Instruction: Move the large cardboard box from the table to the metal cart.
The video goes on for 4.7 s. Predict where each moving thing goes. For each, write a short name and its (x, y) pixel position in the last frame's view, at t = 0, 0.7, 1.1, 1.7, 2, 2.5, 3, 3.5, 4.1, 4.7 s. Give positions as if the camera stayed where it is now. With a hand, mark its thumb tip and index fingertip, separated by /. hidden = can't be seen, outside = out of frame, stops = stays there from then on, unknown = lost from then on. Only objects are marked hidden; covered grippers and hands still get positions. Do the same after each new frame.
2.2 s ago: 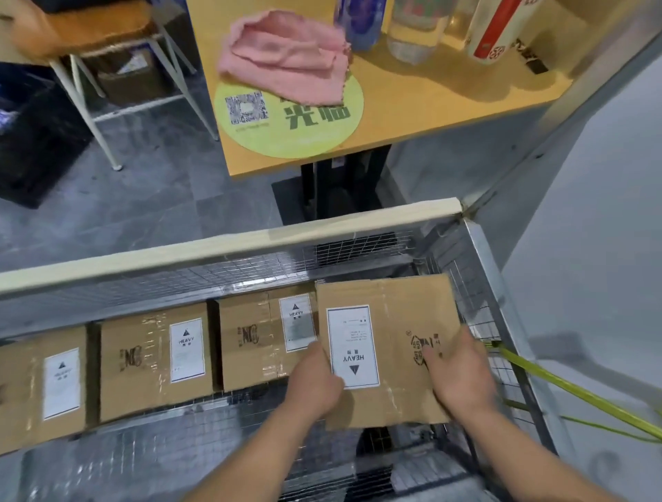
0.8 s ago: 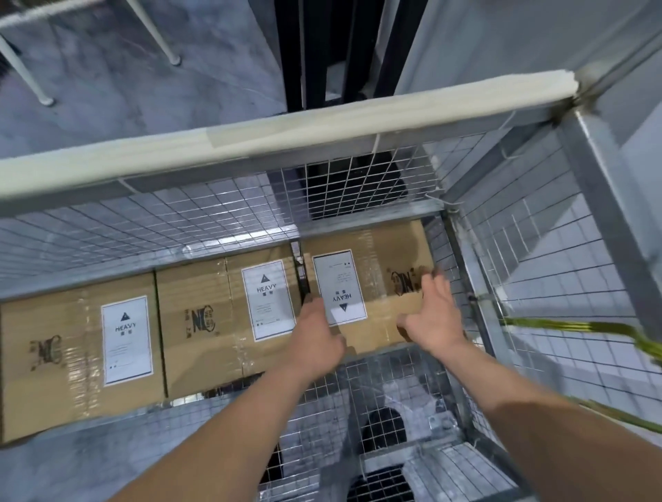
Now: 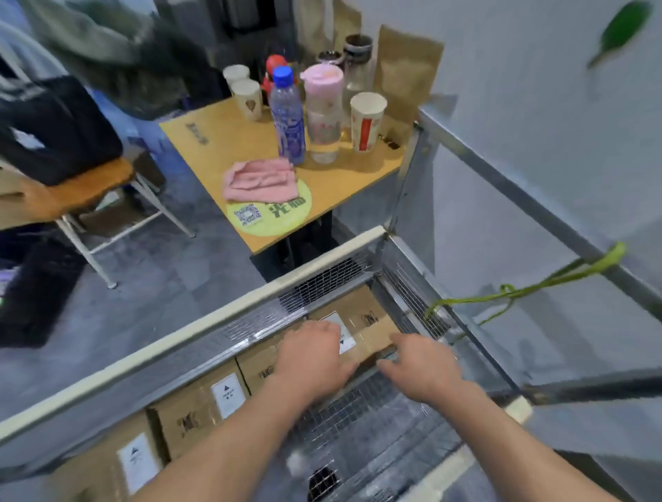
left hand: (358, 355)/(338, 334) outside outside unknown
right hand: (383, 355)/(390, 349) outside outside unknown

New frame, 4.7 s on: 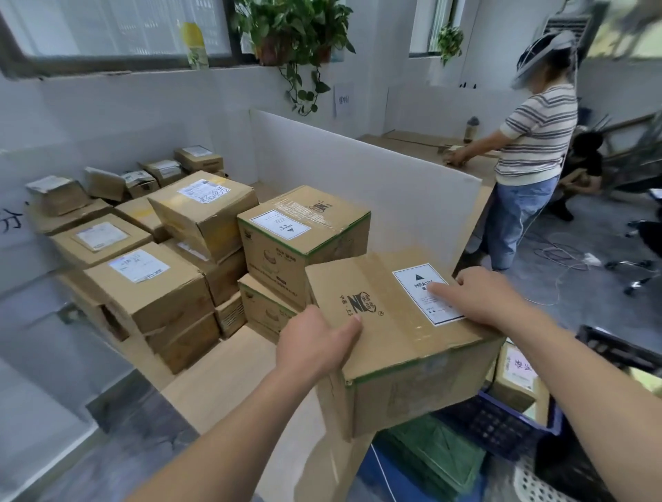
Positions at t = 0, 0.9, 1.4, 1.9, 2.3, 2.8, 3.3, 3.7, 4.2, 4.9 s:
cardboard box with HEAVY label: (401, 333) (253, 449) (258, 433) (188, 474) outside hidden hidden outside outside outside
left hand: (358, 311)/(335, 318) (193, 501)/(181, 483) (208, 491)/(192, 463) outside outside unknown
right hand: (429, 282)/(462, 298) (296, 429)/(307, 416) (292, 411)/(294, 389) (215, 441)/(228, 417) outside outside outside outside outside outside

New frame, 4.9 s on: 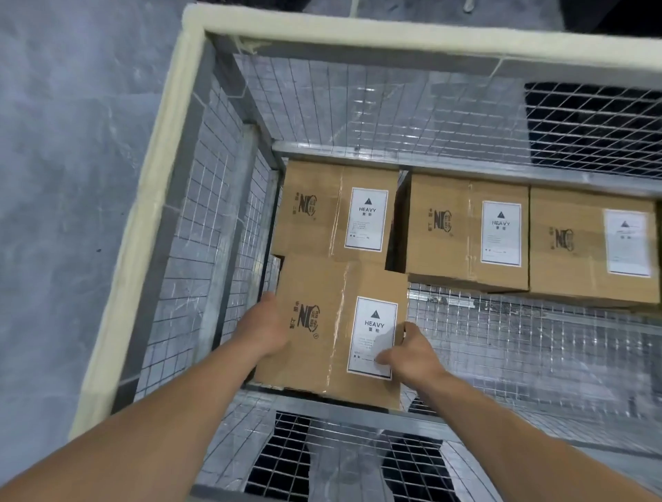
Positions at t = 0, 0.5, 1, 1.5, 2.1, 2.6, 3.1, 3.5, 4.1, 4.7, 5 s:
cardboard box with HEAVY label: (333, 329) (326, 324) (356, 358) stops
left hand: (278, 324)/(278, 306) (279, 326)/(288, 312) (412, 331)/(388, 281) unknown
right hand: (383, 362)/(393, 340) (365, 362)/(369, 335) (523, 354)/(527, 304) unknown

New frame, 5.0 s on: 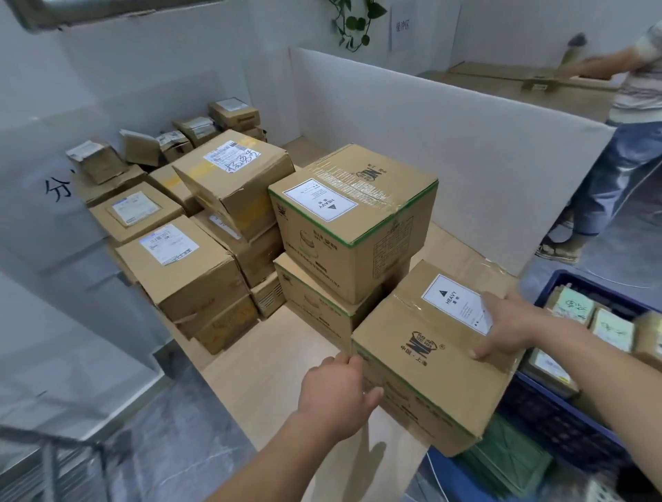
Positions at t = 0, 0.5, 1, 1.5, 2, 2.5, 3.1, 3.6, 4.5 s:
cardboard box with HEAVY label: (440, 352) (374, 418) outside outside outside outside outside outside outside
left hand: (381, 383)/(358, 367) (326, 460)/(297, 462) outside outside outside unknown
right hand: (466, 358)/(480, 300) (420, 434)/(438, 376) outside/(254, 483) outside outside outside outside outside outside

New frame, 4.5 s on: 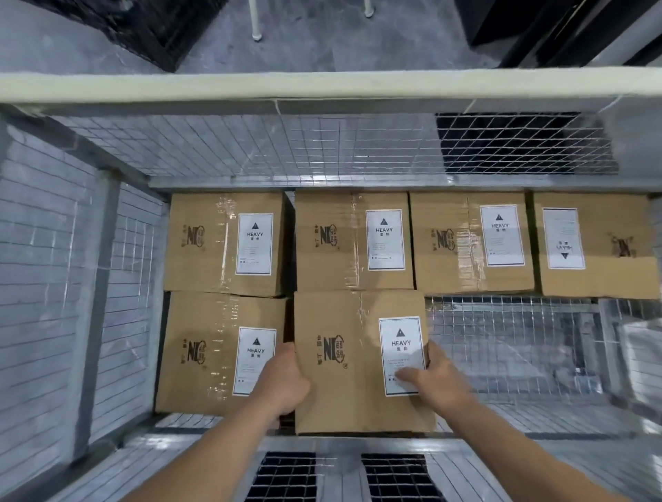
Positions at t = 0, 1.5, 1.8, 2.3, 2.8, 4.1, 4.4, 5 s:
cardboard box with HEAVY label: (362, 360) (378, 359) stops

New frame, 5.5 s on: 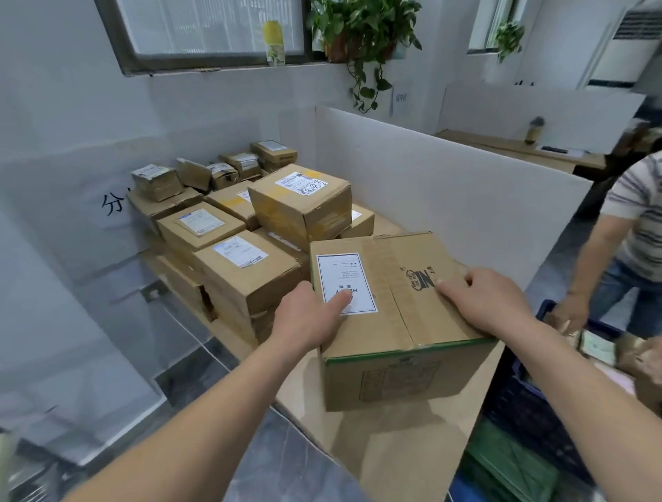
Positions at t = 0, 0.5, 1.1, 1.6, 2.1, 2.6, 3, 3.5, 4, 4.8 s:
cardboard box with HEAVY label: (398, 316) (359, 408) (350, 411) (293, 433) outside outside outside outside outside outside
left hand: (346, 286)/(323, 298) (305, 419)/(290, 394) (306, 436)/(290, 413) (249, 462)/(222, 452) outside outside outside outside outside outside
right hand: (440, 278)/(459, 298) (408, 388)/(417, 384) (385, 408)/(386, 381) (329, 414)/(335, 398) (120, 493)/(133, 459) outside outside outside outside outside

